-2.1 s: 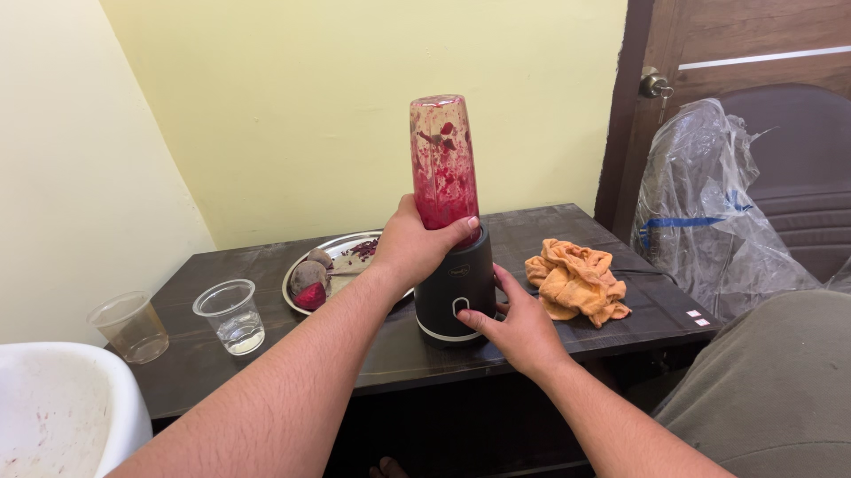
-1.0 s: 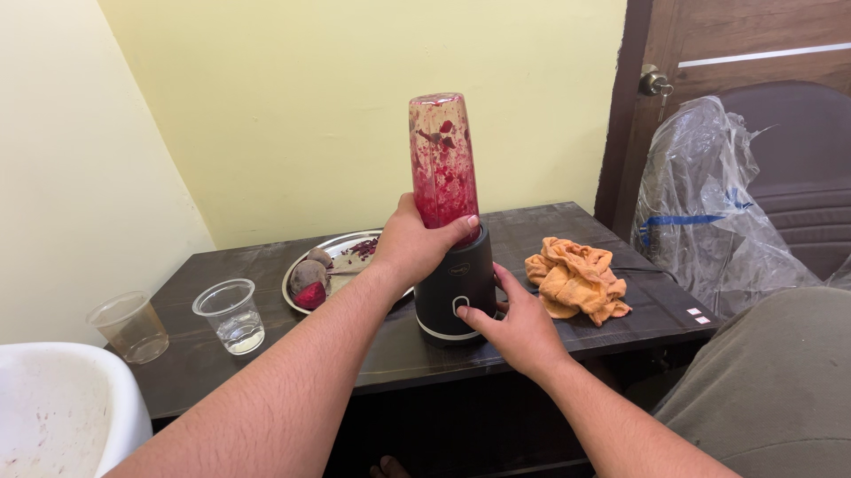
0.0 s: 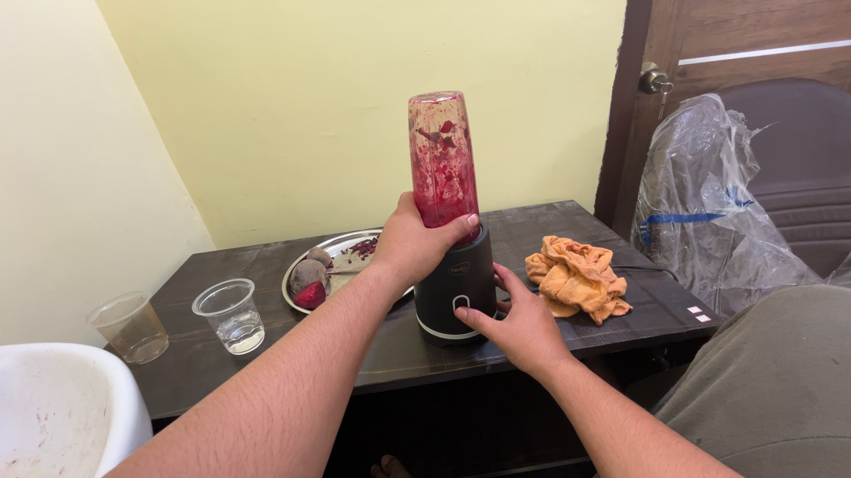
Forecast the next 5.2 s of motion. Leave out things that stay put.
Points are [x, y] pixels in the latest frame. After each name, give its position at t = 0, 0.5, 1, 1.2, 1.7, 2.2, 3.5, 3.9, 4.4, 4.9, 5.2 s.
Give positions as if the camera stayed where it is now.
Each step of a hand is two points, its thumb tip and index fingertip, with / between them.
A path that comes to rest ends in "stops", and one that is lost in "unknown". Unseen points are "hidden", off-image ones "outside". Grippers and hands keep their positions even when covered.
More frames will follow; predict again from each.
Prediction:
clear blender jar with red beet pulp: [443, 162] [443, 161] [444, 161] [444, 161] [445, 160] [442, 158] [440, 162] [401, 117] [339, 208] [345, 265] [356, 311]
black blender blade lid: hidden hidden hidden hidden hidden hidden [470, 247] [458, 205] [406, 202] [349, 216] [340, 236]
left hand: [471, 219]/[426, 202] [471, 219]/[428, 204] [473, 218]/[428, 203] [473, 219]/[428, 204] [473, 219]/[428, 202] [472, 216]/[431, 200] [476, 216]/[418, 214] [453, 153]/[409, 176] [347, 170]/[392, 199] [298, 241]/[374, 235] [312, 281]/[331, 296]

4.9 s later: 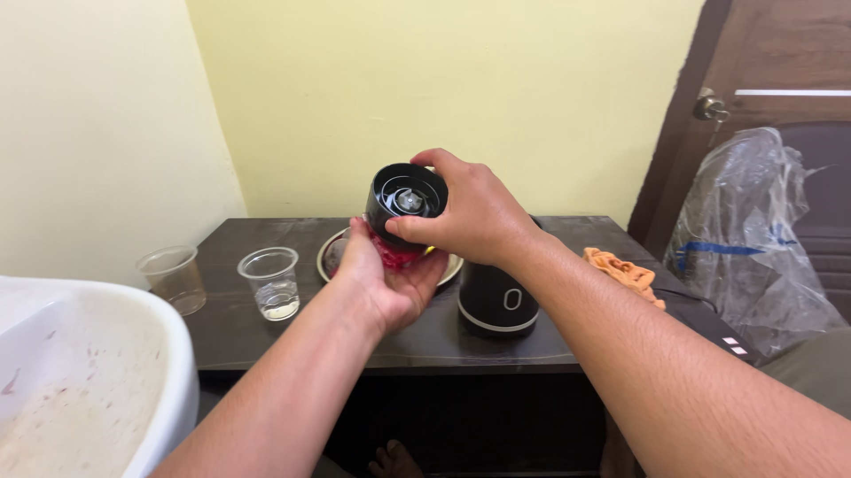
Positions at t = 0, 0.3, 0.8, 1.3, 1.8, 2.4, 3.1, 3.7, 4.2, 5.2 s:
clear blender jar with red beet pulp: [396, 250] [402, 295] [392, 298] stops
black blender blade lid: [407, 203] [396, 221] [381, 224] [385, 216] stops
left hand: [351, 220]/[423, 224] [358, 261]/[372, 278] [419, 275]/[387, 233] [422, 275]/[385, 231] [414, 278]/[394, 241] [417, 279]/[405, 245] [412, 281]/[401, 243] [410, 281]/[405, 252] stops
right hand: [394, 231]/[417, 165] [372, 232]/[413, 198] [361, 233]/[393, 196] [358, 227]/[400, 188] [362, 236]/[386, 192] [345, 229]/[384, 195] [379, 238]/[391, 153] [365, 232]/[394, 169] [352, 231]/[390, 173] [367, 221]/[400, 163]

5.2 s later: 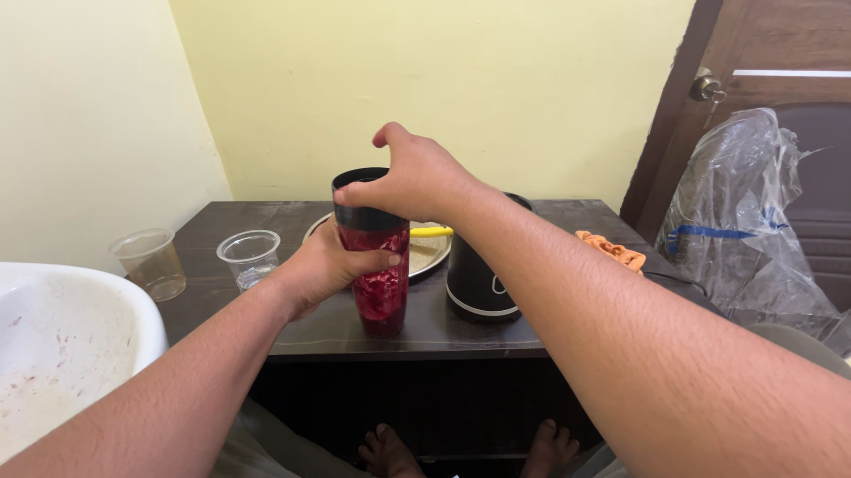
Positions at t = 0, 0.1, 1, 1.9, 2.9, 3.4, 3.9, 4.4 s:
right hand: [350, 202]/[385, 142] [356, 199]/[372, 141] [365, 213]/[378, 138] [341, 209]/[387, 139] [348, 224]/[386, 142] [344, 222]/[380, 143] [323, 216]/[382, 143] [334, 222]/[373, 145]

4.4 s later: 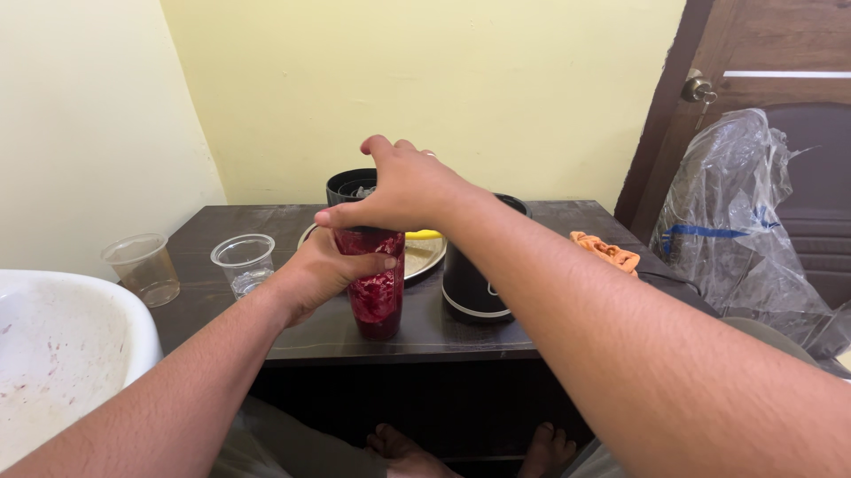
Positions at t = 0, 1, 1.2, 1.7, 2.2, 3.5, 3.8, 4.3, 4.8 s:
black blender blade lid: [360, 198] [365, 197] [363, 196] [365, 171] [365, 168] [361, 178] [354, 151] [360, 177] [360, 171]
right hand: [331, 225]/[370, 147] [360, 217]/[356, 147] [339, 224]/[370, 150] [359, 196]/[355, 129] [351, 190]/[364, 126] [340, 206]/[363, 130] [334, 190]/[363, 108] [338, 202]/[369, 126] [336, 202]/[370, 126]

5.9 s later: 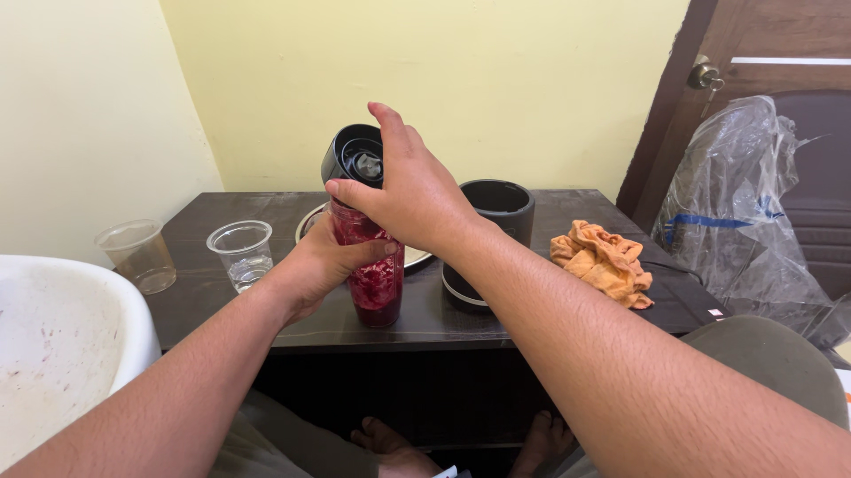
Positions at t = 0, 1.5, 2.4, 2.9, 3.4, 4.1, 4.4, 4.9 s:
black blender blade lid: [358, 159] [360, 116] [241, 205] [282, 296] [296, 302] stops
left hand: [396, 249]/[392, 227] [357, 198]/[290, 168] [306, 207]/[211, 186] [321, 303]/[236, 258] [330, 320]/[253, 260] [327, 312]/[247, 267] [327, 312]/[252, 268] [325, 306]/[249, 275]
right hand: [334, 189]/[384, 101] [395, 75]/[380, 102] [320, 199]/[298, 234] [359, 275]/[394, 288] [366, 282]/[413, 272] [373, 339]/[398, 321] [362, 362]/[387, 330] [356, 363]/[386, 335]

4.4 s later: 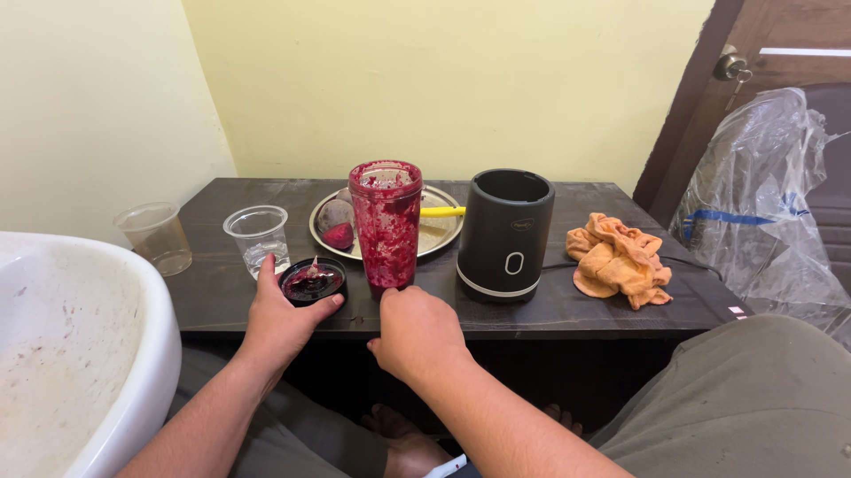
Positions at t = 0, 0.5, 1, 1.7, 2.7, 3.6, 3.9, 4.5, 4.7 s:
clear plastic water cup: [259, 240] [259, 240] [259, 240] [266, 243] [283, 173] [359, 142] [370, 140] [387, 139] [391, 138]
left hand: [339, 299]/[264, 253] [337, 293]/[261, 260] [303, 290]/[251, 258] [258, 248]/[258, 239] [299, 165]/[266, 162] [357, 167]/[347, 145] [360, 162]/[356, 138] [378, 161]/[374, 133] [380, 158]/[378, 134]
right hand: [373, 349]/[398, 318] [367, 350]/[397, 323] [332, 330]/[366, 319] [312, 277]/[333, 280] [434, 134]/[439, 146] [446, 193]/[428, 182] [446, 194]/[428, 185] unknown

